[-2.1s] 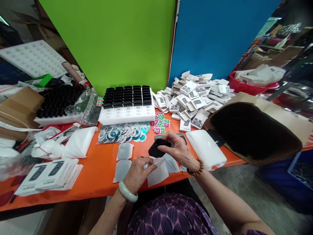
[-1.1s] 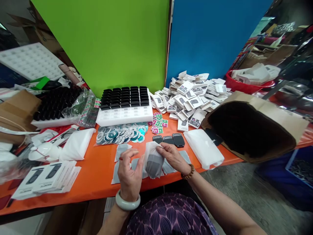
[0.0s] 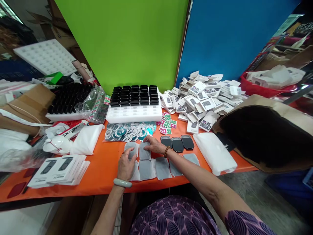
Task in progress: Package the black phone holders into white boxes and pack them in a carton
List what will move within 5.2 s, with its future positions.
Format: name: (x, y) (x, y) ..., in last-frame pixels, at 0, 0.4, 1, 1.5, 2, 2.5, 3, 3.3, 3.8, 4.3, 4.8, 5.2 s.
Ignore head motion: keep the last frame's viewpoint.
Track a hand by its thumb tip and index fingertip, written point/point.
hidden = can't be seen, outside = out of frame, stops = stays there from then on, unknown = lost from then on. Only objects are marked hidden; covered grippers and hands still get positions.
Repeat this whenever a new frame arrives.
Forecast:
translucent white sleeve: hidden hidden (211, 147) (213, 148) (213, 136) (183, 160) (172, 157) (179, 162) (180, 165) (180, 166) (170, 174) (165, 171)
left hand: (136, 154)/(134, 149) (139, 157)/(140, 152) (156, 152)/(153, 144) (173, 154)/(169, 146) (194, 153)/(189, 147) (184, 155)/(179, 148) (171, 151)/(167, 148) (177, 156)/(173, 158) (176, 160)/(172, 158) (176, 156)/(172, 160) (168, 164)/(165, 168) (162, 166)/(163, 168)
right hand: (145, 148)/(144, 142) (145, 147)/(143, 143) (212, 141)/(208, 142) (222, 146)/(219, 147) (225, 150)/(226, 151) (189, 165)/(189, 163) (193, 145)/(190, 147) (195, 144)/(192, 145) (187, 160)/(184, 151) (183, 158)/(184, 162) (170, 149)/(171, 146) (165, 148)/(164, 138)

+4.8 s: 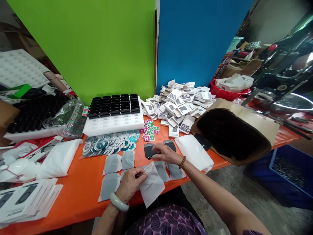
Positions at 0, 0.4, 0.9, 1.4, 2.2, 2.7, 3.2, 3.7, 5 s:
black phone holder: (149, 150) (149, 151) (150, 151) (153, 160) (149, 169) (146, 175) (143, 158) (141, 157) (143, 155)
translucent white sleeve: (151, 185) (146, 183) (146, 181) (152, 176) (148, 163) (145, 171) (143, 158) (141, 157) (143, 155)
left hand: (149, 174)/(147, 179) (143, 177)/(144, 180) (144, 175)/(145, 177) (149, 170)/(149, 172) (145, 171)/(140, 164) (146, 172)/(143, 167) (135, 164)/(129, 160) (134, 167)/(130, 165) (153, 166)/(150, 163)
right hand: (151, 158)/(153, 154) (149, 157)/(147, 147) (149, 148)/(150, 145) (148, 163)/(148, 158) (149, 150)/(153, 156) (143, 169)/(139, 157) (143, 154)/(143, 147) (141, 155)/(140, 150) (202, 146)/(200, 147)

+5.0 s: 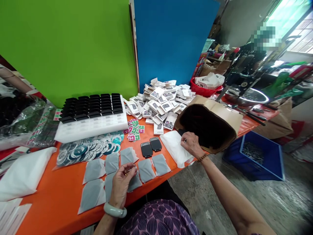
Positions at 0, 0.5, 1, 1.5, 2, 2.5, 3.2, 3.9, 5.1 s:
black phone holder: (146, 149) (146, 149) (146, 149) (146, 149) (146, 149) (146, 149) (146, 149) (147, 150) (148, 173)
translucent white sleeve: (177, 146) (151, 156) (142, 164) (130, 160) (122, 175) (130, 184) (145, 185) (141, 186) (148, 173)
translucent white sleeve: hidden hidden hidden (135, 173) (146, 161) (152, 175) (152, 159) (147, 144) (157, 156)
left hand: (136, 167)/(134, 165) (146, 155)/(148, 150) (140, 154)/(136, 151) (124, 152)/(118, 148) (117, 157)/(113, 154) (137, 168)/(136, 163) (139, 172)/(136, 176) (136, 174)/(138, 177) (146, 167)/(144, 172)
right hand: (183, 141)/(182, 142) (161, 161)/(159, 161) (143, 158)/(144, 151) (140, 165)/(137, 155) (149, 151)/(154, 151) (136, 170)/(136, 165) (146, 161)/(152, 166) (149, 151)/(146, 143) (150, 162)/(152, 161)

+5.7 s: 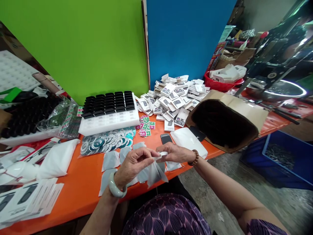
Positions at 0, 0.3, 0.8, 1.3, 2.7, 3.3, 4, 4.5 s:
black phone holder: (156, 171) (153, 165) (148, 164) (155, 147) stops
translucent white sleeve: (156, 171) (152, 160) (148, 158) (155, 147) stops
translucent white sleeve: (164, 153) (162, 148) (161, 151) (165, 151) (159, 156) (160, 162) (159, 173) (150, 153)
left hand: (155, 158)/(150, 163) (147, 160)/(144, 149) (152, 165)/(153, 165) (151, 158)/(146, 153) (153, 162)/(149, 157) (153, 156)/(155, 159) (158, 153)/(156, 159) (144, 145)/(150, 144)
right hand: (156, 163)/(158, 162) (155, 150)/(160, 155) (154, 155)/(151, 145) (156, 147)/(158, 145) (162, 143)/(158, 146) (164, 148)/(161, 142) (163, 149)/(168, 158) (172, 162)/(159, 154)

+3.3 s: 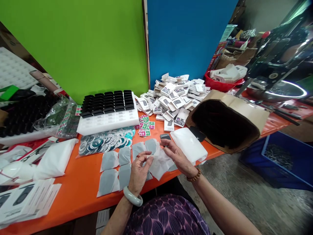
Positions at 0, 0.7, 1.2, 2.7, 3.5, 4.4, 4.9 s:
black phone holder: (165, 138) (165, 138) (165, 138) (165, 138) (165, 140) (174, 169) (187, 197)
translucent white sleeve: (160, 163) (158, 175) (149, 154) (168, 184) (160, 184) (169, 177) (178, 196)
left hand: (152, 157)/(154, 160) (157, 154)/(155, 159) (143, 145)/(149, 144) (158, 157)/(163, 162) (160, 168)/(159, 171) (173, 174)/(170, 177) (187, 195)/(181, 196)
right hand: (164, 149)/(161, 142) (163, 150)/(167, 159) (171, 163)/(158, 155) (168, 158)/(168, 169) (169, 145)/(165, 137) (174, 169)/(174, 165) (191, 198)/(186, 198)

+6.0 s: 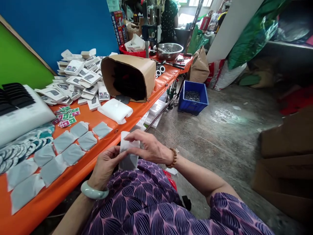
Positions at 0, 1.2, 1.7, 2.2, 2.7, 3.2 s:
black phone holder: (129, 160) (92, 121) (91, 125) stops
translucent white sleeve: (129, 151) (92, 121) stops
left hand: (129, 153)/(127, 152) (0, 206)/outside outside unknown
right hand: (130, 147)/(126, 141) (92, 117)/(85, 113) (90, 122)/(84, 119) (125, 101)/(126, 104) (127, 102)/(129, 104) (129, 103)/(130, 105)

